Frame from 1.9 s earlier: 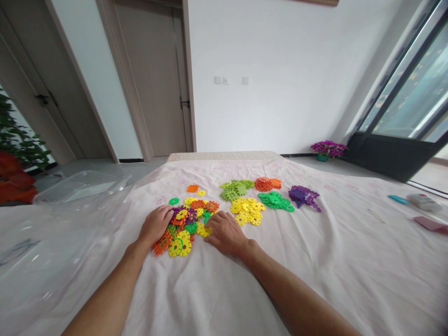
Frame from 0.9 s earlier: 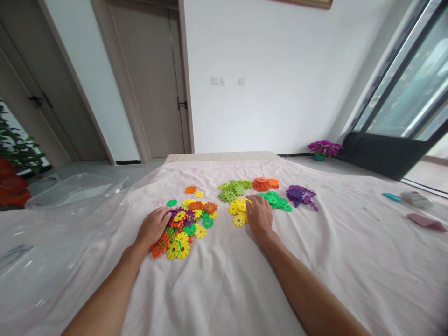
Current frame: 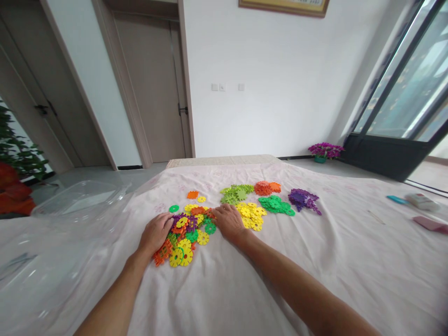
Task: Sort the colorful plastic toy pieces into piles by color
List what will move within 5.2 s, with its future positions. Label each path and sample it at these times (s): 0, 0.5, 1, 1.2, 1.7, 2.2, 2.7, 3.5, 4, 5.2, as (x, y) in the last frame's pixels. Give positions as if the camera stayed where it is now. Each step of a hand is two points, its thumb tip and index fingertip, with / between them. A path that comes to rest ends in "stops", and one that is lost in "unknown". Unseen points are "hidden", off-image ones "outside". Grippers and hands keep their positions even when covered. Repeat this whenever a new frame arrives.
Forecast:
small orange toy piece: (211, 214) (239, 199) (259, 188) hidden hidden hidden hidden hidden hidden hidden
yellow flower disc: hidden (216, 215) (216, 215) (216, 215) (214, 220) (215, 220) (242, 202) hidden hidden hidden
right hand: (212, 221)/(211, 215) (245, 197)/(242, 202) (261, 194)/(259, 190) (240, 203)/(234, 201) (215, 224)/(214, 220) (219, 221)/(219, 223) (245, 203)/(240, 202) (217, 229)/(215, 225) (213, 232)/(215, 227) (211, 238)/(206, 232)

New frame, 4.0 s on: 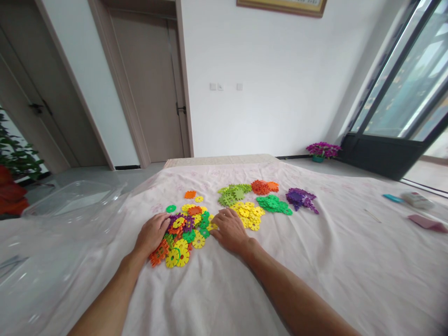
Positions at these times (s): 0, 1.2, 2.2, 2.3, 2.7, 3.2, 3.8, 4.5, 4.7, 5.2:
green flower disc: (204, 231) (205, 232) (237, 205) (249, 199) (271, 197) hidden hidden hidden hidden hidden
green flower disc: hidden hidden (206, 222) (206, 222) (206, 222) (206, 222) (206, 223) (214, 220) (236, 203) (273, 197)
right hand: (210, 232)/(212, 226) (207, 238)/(203, 232) (241, 202)/(242, 209) (254, 198)/(253, 205) (276, 200)/(275, 196) (222, 223)/(216, 215) (210, 232)/(207, 221) (218, 217)/(220, 223) (241, 202)/(241, 208) (278, 199)/(276, 195)

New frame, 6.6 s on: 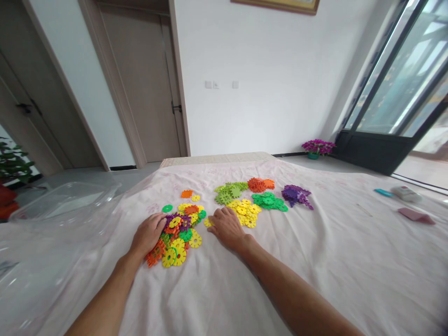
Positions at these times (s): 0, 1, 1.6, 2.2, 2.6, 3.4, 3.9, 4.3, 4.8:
yellow flower disc: (208, 222) (226, 214) hidden hidden hidden hidden hidden hidden hidden
yellow flower disc: (195, 240) (195, 240) (195, 240) (195, 240) (200, 236) (227, 213) hidden hidden hidden
heap of mixed-color toy pieces: (176, 235) (176, 235) (176, 235) (176, 235) (176, 235) (175, 234) (193, 226) (192, 227) (195, 227)
yellow flower disc: (175, 222) (175, 222) (175, 222) (175, 222) (175, 222) (175, 222) (193, 216) (197, 214) (198, 221)
left hand: (165, 218)/(168, 216) (165, 219)/(168, 216) (165, 219)/(168, 216) (165, 219)/(168, 216) (165, 219)/(168, 216) (159, 247)/(167, 215) (193, 242)/(188, 211) (177, 218)/(182, 209) (190, 227)/(195, 215)
right hand: (207, 229)/(211, 223) (224, 215)/(219, 212) (201, 249)/(205, 243) (191, 251)/(199, 239) (202, 237)/(203, 240) (229, 212)/(221, 210) (215, 223)/(209, 214) (207, 219)/(200, 208) (201, 225)/(198, 218)

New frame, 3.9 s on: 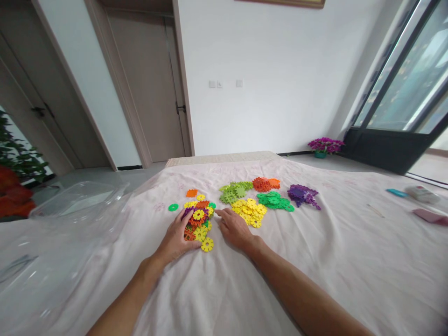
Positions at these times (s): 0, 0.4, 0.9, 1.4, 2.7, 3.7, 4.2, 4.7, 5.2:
yellow flower disc: (198, 215) (203, 213) (204, 220) (222, 206) hidden hidden hidden hidden hidden
orange square lattice piece: hidden hidden hidden (201, 221) (200, 223) (208, 215) (240, 194) (263, 185) hidden
left hand: (199, 241)/(193, 210) (183, 217)/(188, 208) (195, 226)/(201, 214) (193, 224)/(198, 216) (190, 226)/(196, 215) (196, 224)/(196, 221) (186, 222)/(189, 215) (185, 221)/(188, 214) (181, 224)/(190, 217)
right hand: (221, 222)/(215, 213) (212, 218)/(206, 207) (207, 224)/(203, 217) (224, 211)/(220, 202) (209, 226)/(204, 224) (216, 214)/(212, 216) (245, 195)/(245, 196) (261, 185)/(264, 184) (225, 214)/(220, 213)

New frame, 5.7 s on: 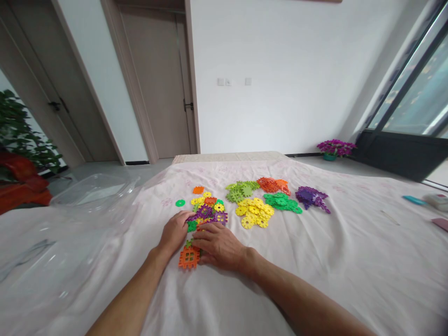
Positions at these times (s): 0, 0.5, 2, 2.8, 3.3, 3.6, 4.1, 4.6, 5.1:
orange square lattice piece: (189, 257) (186, 253) (265, 182) hidden hidden hidden hidden hidden hidden
right hand: (195, 267)/(190, 247) (195, 254)/(199, 253) (271, 189)/(266, 185) unknown

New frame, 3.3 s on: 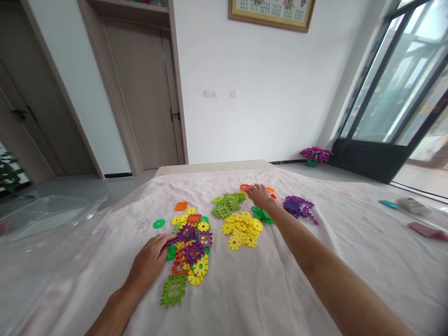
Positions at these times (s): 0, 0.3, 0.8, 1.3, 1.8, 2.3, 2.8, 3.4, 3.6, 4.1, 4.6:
yellow flower disc: (200, 266) (200, 266) (200, 266) (200, 266) (200, 266) (198, 264) (201, 264) (227, 234) (242, 222) hidden hidden
purple square lattice piece: (205, 239) (205, 239) (205, 239) (205, 239) (205, 239) (205, 239) (205, 239) (205, 239) (205, 239) (204, 242) (218, 226)
right hand: (253, 197)/(248, 195) (250, 196)/(246, 195) (246, 202)/(237, 195) (231, 211)/(223, 209) (216, 235)/(210, 234) (191, 275)/(191, 256) (197, 275)/(201, 262) (226, 228)/(222, 231) (240, 220)/(237, 219) (205, 260)/(200, 244) (226, 225)/(223, 230)

